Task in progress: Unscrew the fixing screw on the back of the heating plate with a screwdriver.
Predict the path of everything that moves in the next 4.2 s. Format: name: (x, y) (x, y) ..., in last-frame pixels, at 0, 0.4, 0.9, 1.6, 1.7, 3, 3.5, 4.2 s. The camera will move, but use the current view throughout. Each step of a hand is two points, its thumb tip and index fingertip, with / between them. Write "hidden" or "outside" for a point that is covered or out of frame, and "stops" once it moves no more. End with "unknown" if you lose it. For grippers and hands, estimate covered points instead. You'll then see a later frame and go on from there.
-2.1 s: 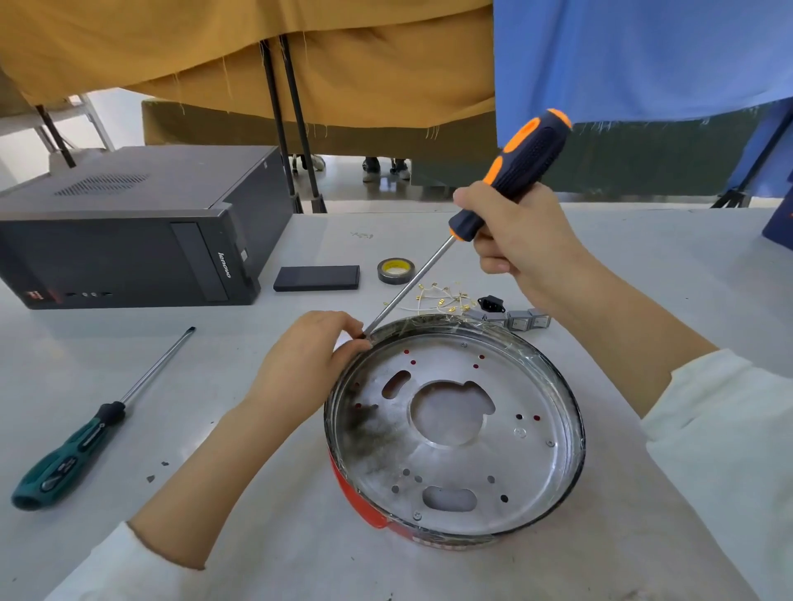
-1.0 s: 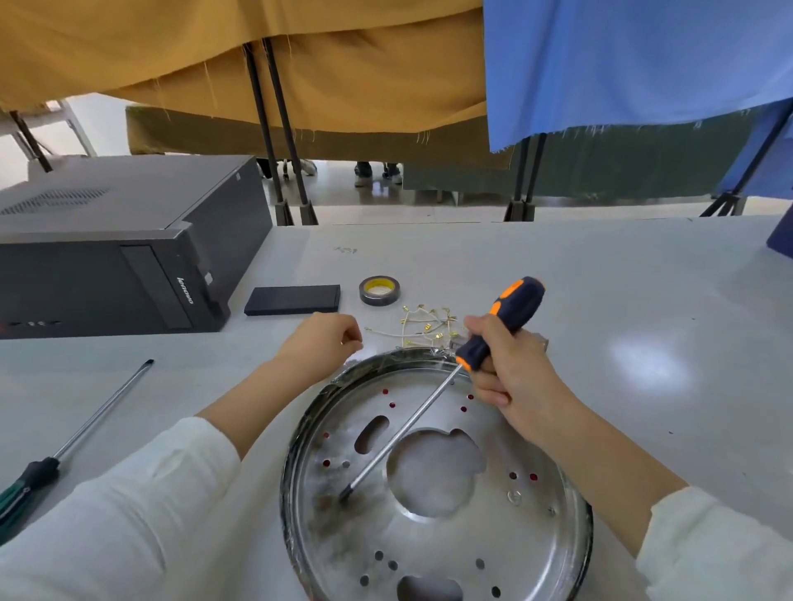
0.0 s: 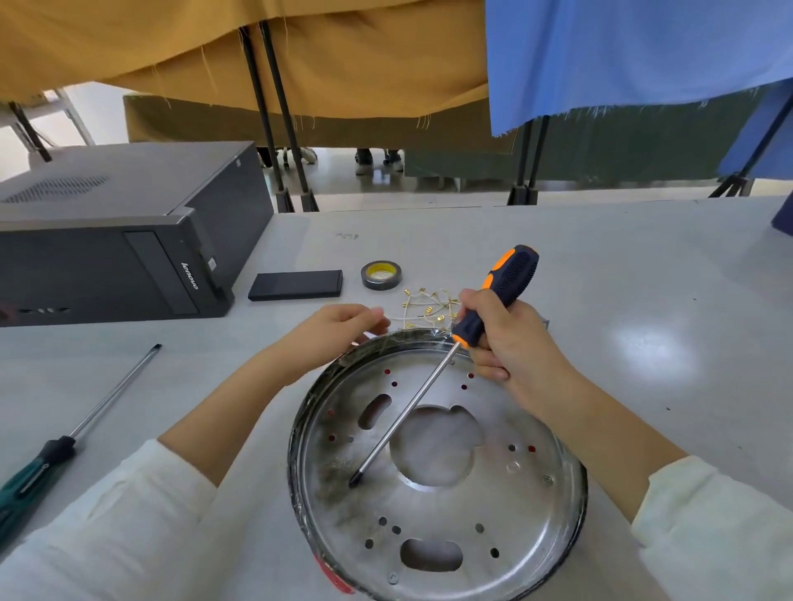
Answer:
navy and orange screwdriver: (463, 335) (493, 318) (511, 302) (505, 284) (496, 285) (492, 283) (479, 289) (413, 266)
round metal heating plate housing with red base: (436, 466) (428, 492) (428, 507) (454, 494) (452, 497) stops
left hand: (383, 308)/(392, 327) (360, 363)/(377, 357) (371, 360)/(386, 352) (360, 360)/(383, 349) stops
right hand: (460, 295)/(467, 318) (487, 261)/(505, 298) (506, 258)/(538, 293) (492, 241)/(517, 272) (483, 244)/(507, 276) (474, 240)/(495, 270) (463, 245)/(486, 277) (382, 228)/(415, 247)

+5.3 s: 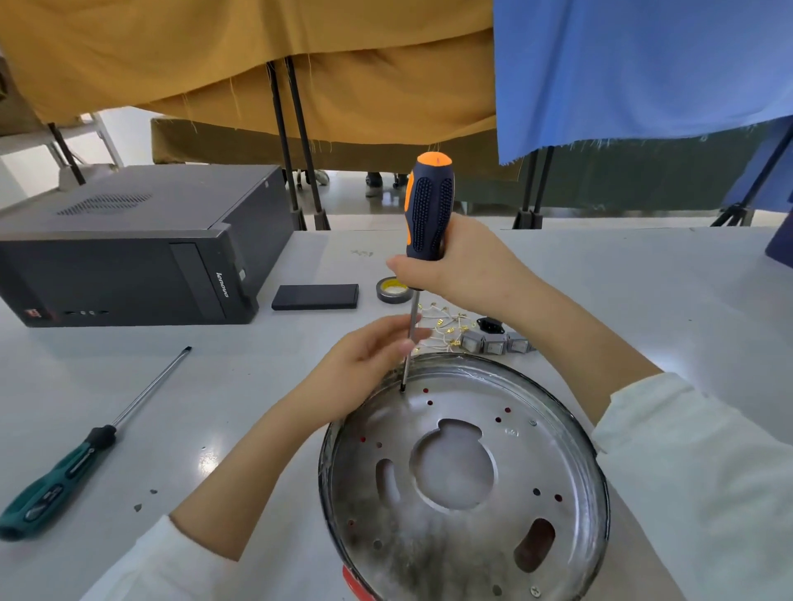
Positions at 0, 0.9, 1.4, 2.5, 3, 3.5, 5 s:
round metal heating plate housing with red base: (462, 488) (491, 458) (480, 478) (450, 507) (458, 506) stops
left hand: (413, 342)/(427, 319) (416, 346)/(422, 320) (376, 374)/(403, 354) (383, 372)/(417, 364) (374, 381)/(417, 358) stops
right hand: (387, 260)/(422, 256) (382, 264)/(386, 248) (389, 254)/(395, 237) (398, 243)/(417, 253) (384, 243)/(404, 237) (382, 246)/(421, 252) (382, 240)/(402, 246)

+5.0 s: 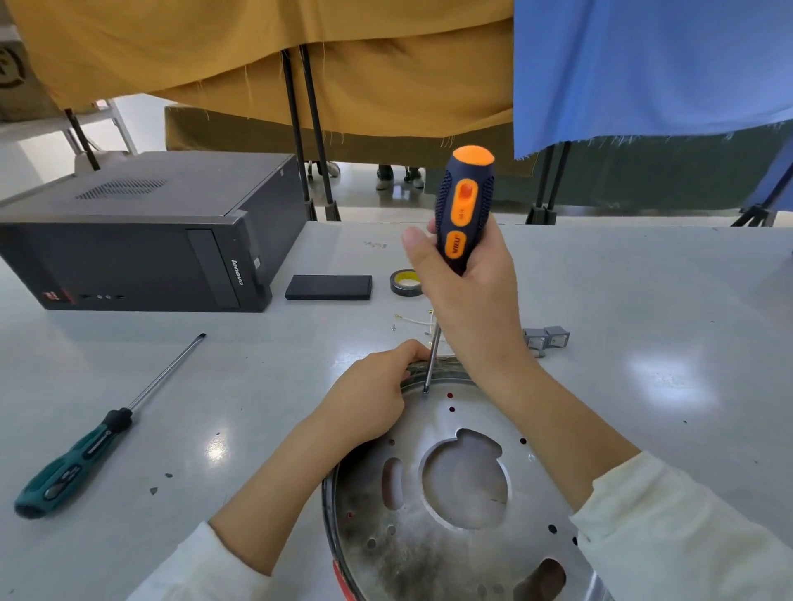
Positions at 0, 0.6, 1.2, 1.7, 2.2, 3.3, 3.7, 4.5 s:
navy and orange screwdriver: (451, 266) (423, 272) (456, 278) (457, 267) (469, 270) (494, 270) stops
right hand: (408, 229)/(428, 235) (388, 263)/(408, 240) (392, 258)/(436, 272) (427, 245)/(433, 236) (415, 234)/(453, 258) (442, 268)/(477, 276) (456, 246)/(484, 275) (433, 260)/(467, 289)

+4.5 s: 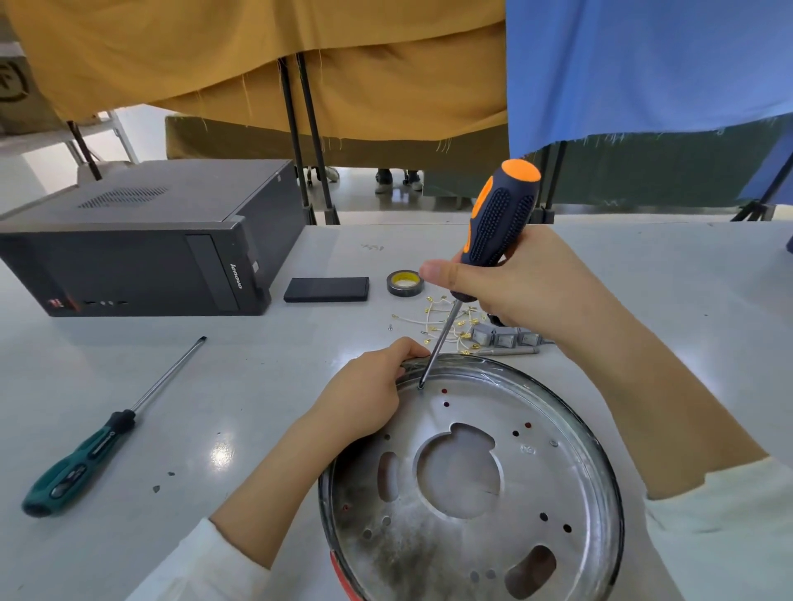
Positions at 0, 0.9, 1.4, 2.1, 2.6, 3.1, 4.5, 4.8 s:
navy and orange screwdriver: (475, 270) (453, 276) (467, 265) (482, 269) (479, 270) (473, 271) (468, 271) (475, 273)
right hand: (419, 257)/(454, 285) (413, 292)/(416, 300) (432, 244)/(472, 271) (441, 250)/(482, 281) (456, 293)/(454, 283) (434, 261)/(477, 273) (419, 250)/(453, 286) (448, 279)/(460, 277)

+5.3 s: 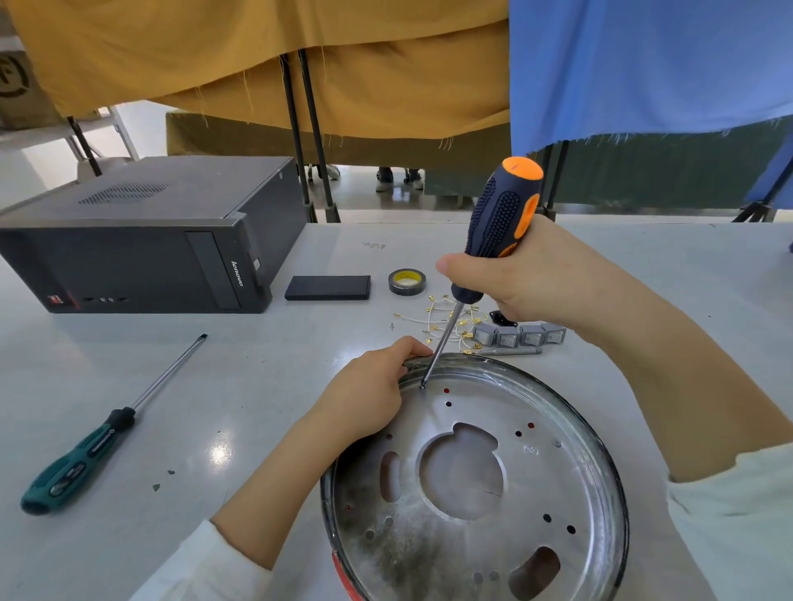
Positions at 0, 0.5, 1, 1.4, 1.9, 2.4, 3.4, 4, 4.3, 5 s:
navy and orange screwdriver: (477, 270) (478, 271) (476, 271) (479, 270) (479, 271) (490, 273) (490, 270) (491, 272) stops
left hand: (390, 370)/(427, 346) (391, 370)/(428, 347) (393, 372)/(429, 348) (392, 370)/(427, 348) (392, 370)/(428, 347) (404, 372)/(427, 363) (419, 381)/(427, 373) stops
right hand: (435, 256)/(474, 279) (430, 260)/(461, 277) (450, 289)/(449, 285) (437, 257)/(484, 274) (422, 258)/(455, 285) (437, 271)/(470, 292) (438, 266)/(460, 285) (434, 265)/(480, 294) (452, 279)/(478, 287) (449, 282)/(473, 285)

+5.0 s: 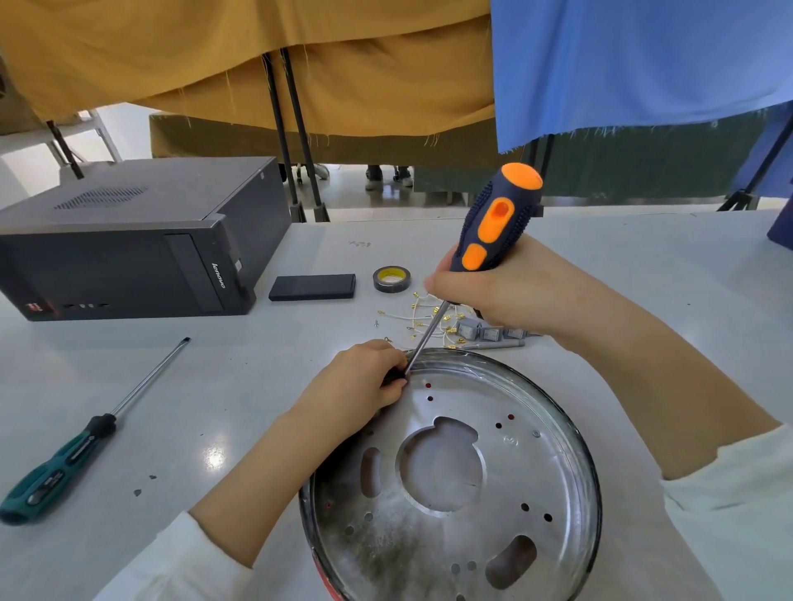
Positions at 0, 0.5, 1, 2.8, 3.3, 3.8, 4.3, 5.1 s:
navy and orange screwdriver: (468, 266) (470, 266) (472, 252) (430, 354) (446, 326) (457, 327) (454, 319) (452, 296)
round metal heating plate housing with red base: (451, 486) (450, 486) (451, 482) (451, 482) (453, 482) (445, 470) (425, 480) (443, 460)
small fixing screw: (405, 375) (405, 376) (399, 374) (370, 333) stops
left hand: (404, 373)/(403, 370) (406, 373)/(397, 372) (403, 369)/(387, 365) (365, 331)/(371, 333) (402, 349)/(406, 350) (360, 367)/(368, 341) (334, 371)/(349, 355) (362, 355)/(365, 351)
right hand: (421, 277)/(447, 279) (434, 285)/(442, 281) (437, 255)/(465, 268) (411, 376)/(409, 362) (415, 340)/(424, 330) (425, 338)/(437, 328) (418, 325)/(431, 319) (416, 304)/(425, 295)

